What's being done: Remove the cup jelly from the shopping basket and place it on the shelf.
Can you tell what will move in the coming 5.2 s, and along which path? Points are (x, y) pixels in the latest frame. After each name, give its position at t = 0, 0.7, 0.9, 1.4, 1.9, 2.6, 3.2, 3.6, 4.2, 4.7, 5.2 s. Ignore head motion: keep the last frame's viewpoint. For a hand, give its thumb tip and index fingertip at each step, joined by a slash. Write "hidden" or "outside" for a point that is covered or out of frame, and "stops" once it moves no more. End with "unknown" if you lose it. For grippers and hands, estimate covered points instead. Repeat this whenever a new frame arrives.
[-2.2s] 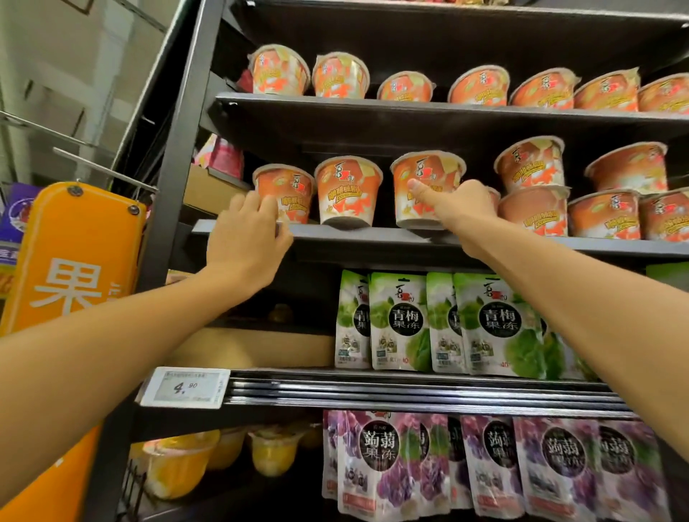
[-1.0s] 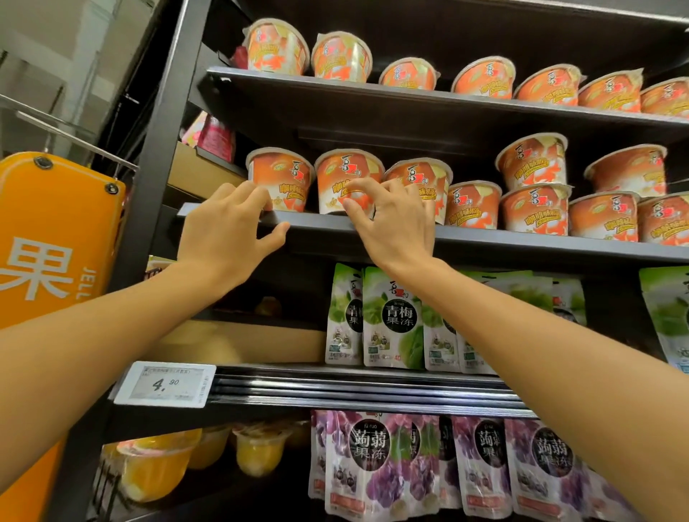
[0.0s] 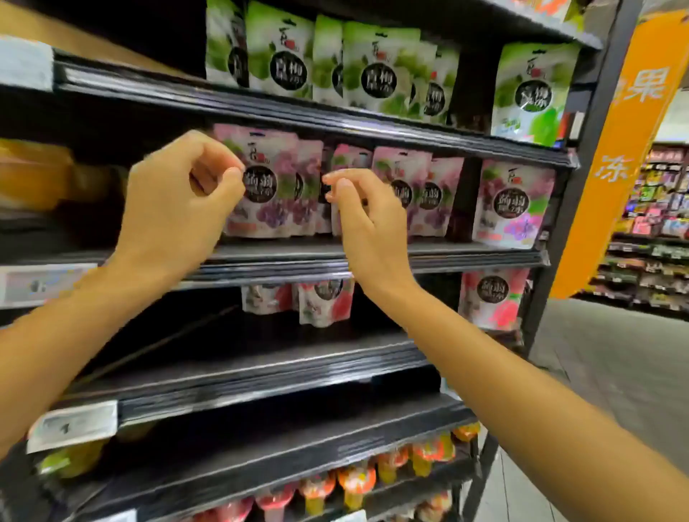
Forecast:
orange jelly cup: hidden outside outside outside outside outside outside outside (172, 158) outside outside
orange jelly cup: hidden outside outside outside outside outside outside outside (353, 170) outside outside
left hand: (235, 168)/(242, 171) outside outside outside outside outside outside outside (192, 190)/(139, 132) outside outside
right hand: (344, 184)/(322, 182) outside outside outside outside outside outside outside/(331, 518) (325, 204)/(347, 165) outside outside

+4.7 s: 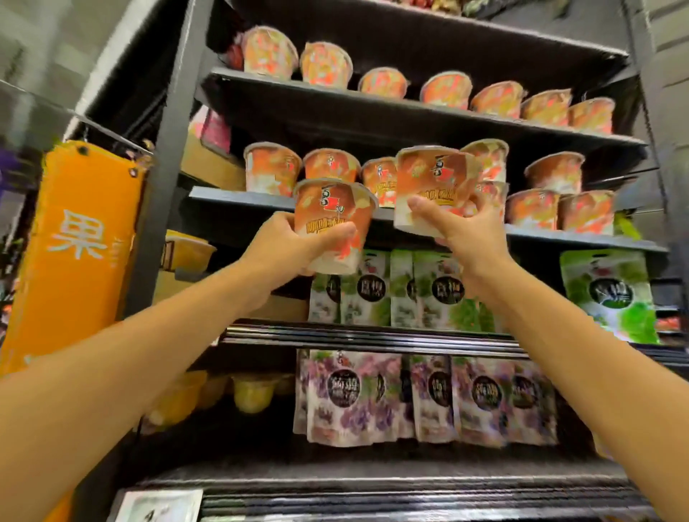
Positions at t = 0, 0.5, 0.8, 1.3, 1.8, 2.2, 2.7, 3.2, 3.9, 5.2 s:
orange jelly cup: (333, 225) (349, 197) (358, 193) (370, 122) (360, 126) (354, 131) stops
orange jelly cup: (435, 190) (435, 139) (414, 143) stops
left hand: (356, 226)/(327, 227) (371, 195)/(343, 202) (377, 192)/(357, 200) (387, 113)/(356, 132) (382, 124)/(330, 130) (371, 132)/(318, 133) (342, 189)/(335, 214) outside unknown
right hand: (406, 196)/(444, 188) (414, 137)/(461, 136) (402, 142)/(448, 150) (443, 157)/(444, 160) (442, 169)/(437, 172) (441, 169)/(439, 174) (436, 193)/(429, 197) outside unknown

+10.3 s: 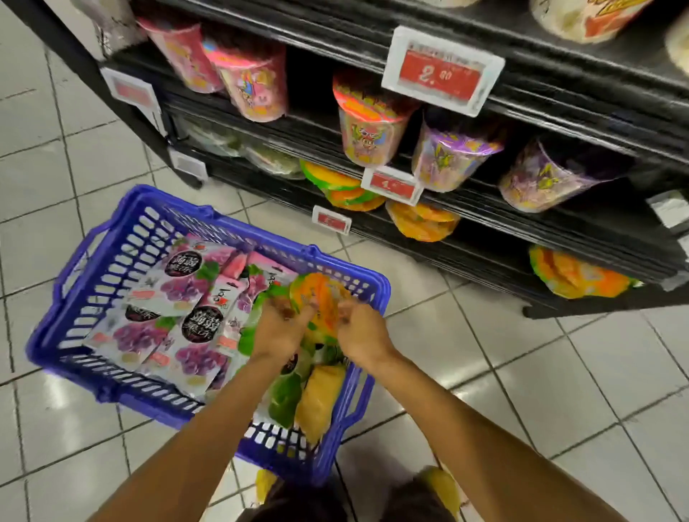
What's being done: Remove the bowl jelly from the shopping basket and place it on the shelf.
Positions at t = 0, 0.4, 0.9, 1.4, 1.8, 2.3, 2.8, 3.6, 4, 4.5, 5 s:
orange jelly bowl with green rim: (320, 302) (319, 307) (361, 272) (481, 272) (487, 263) (490, 258) (487, 276) stops
orange jelly bowl with green rim: hidden (329, 336) (329, 336) (329, 336) (329, 336) (329, 336) (329, 336) (319, 330) (307, 328) (351, 302) (497, 277)
left hand: (316, 299)/(296, 312) (303, 296)/(300, 303) (328, 261)/(340, 268) (464, 271)/(448, 251) (460, 271)/(459, 254) (463, 267)/(460, 260) (353, 280)/(348, 288) (295, 309)/(294, 313) (280, 307)/(279, 308) (301, 273)/(312, 278) (456, 267)/(463, 243)
right hand: (336, 320)/(328, 318) (325, 298)/(325, 298) (391, 258)/(384, 263) (509, 280)/(510, 273) (503, 276)/(504, 270) (509, 274)/(507, 268) (378, 287)/(380, 289) (337, 305)/(335, 303) (310, 303)/(336, 306) (382, 266)/(375, 282) (532, 272)/(520, 272)

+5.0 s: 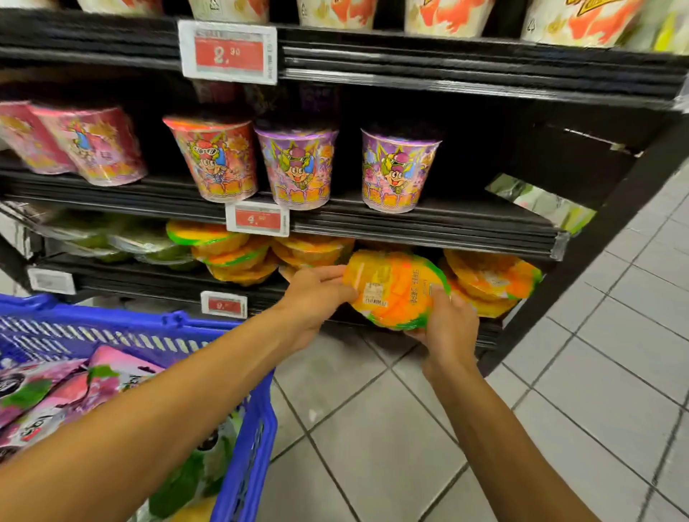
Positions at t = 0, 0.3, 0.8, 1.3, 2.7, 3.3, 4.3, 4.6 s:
orange jelly bowl with green rim: (395, 288) (401, 277) (401, 272) (402, 268) (396, 278) stops
orange jelly bowl with green rim: (194, 512) (194, 512) (194, 512) (194, 512) outside (185, 333) (409, 272) (405, 263)
left hand: (356, 298)/(358, 274) (369, 299)/(351, 267) (365, 300)/(357, 276) (385, 304)/(364, 269) (179, 486)/outside (124, 329)/(142, 335) (370, 272)/(373, 277) (373, 274)/(385, 258)
right hand: (434, 283)/(423, 286) (427, 291)/(427, 284) (428, 292)/(438, 294) (422, 287)/(415, 297) (209, 401)/(204, 417) (232, 309)/(234, 320) (438, 282)/(444, 262) (421, 270)/(437, 247)

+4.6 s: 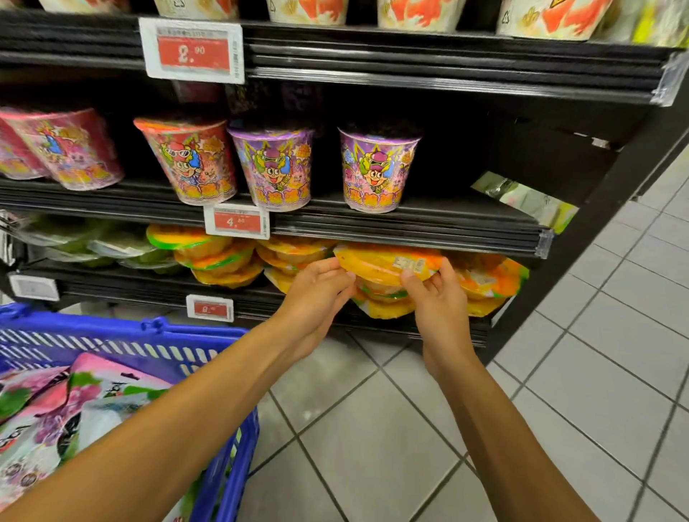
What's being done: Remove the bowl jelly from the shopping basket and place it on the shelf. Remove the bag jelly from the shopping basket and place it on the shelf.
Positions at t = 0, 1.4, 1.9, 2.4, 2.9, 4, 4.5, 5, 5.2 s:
green plum jelly bag: (143, 483) (143, 483) (143, 483) (135, 461) (152, 444) hidden hidden hidden hidden
green plum jelly bag: outside outside outside outside (120, 512) hidden hidden hidden hidden
left hand: (356, 276)/(367, 260) (350, 306)/(347, 264) (200, 327)/(218, 325) (11, 405)/(5, 405) (77, 490)/(67, 491) unknown
right hand: (404, 271)/(421, 247) (422, 270)/(436, 262) (236, 318)/(237, 320) (132, 412)/(159, 450) (136, 463)/(143, 451) unknown

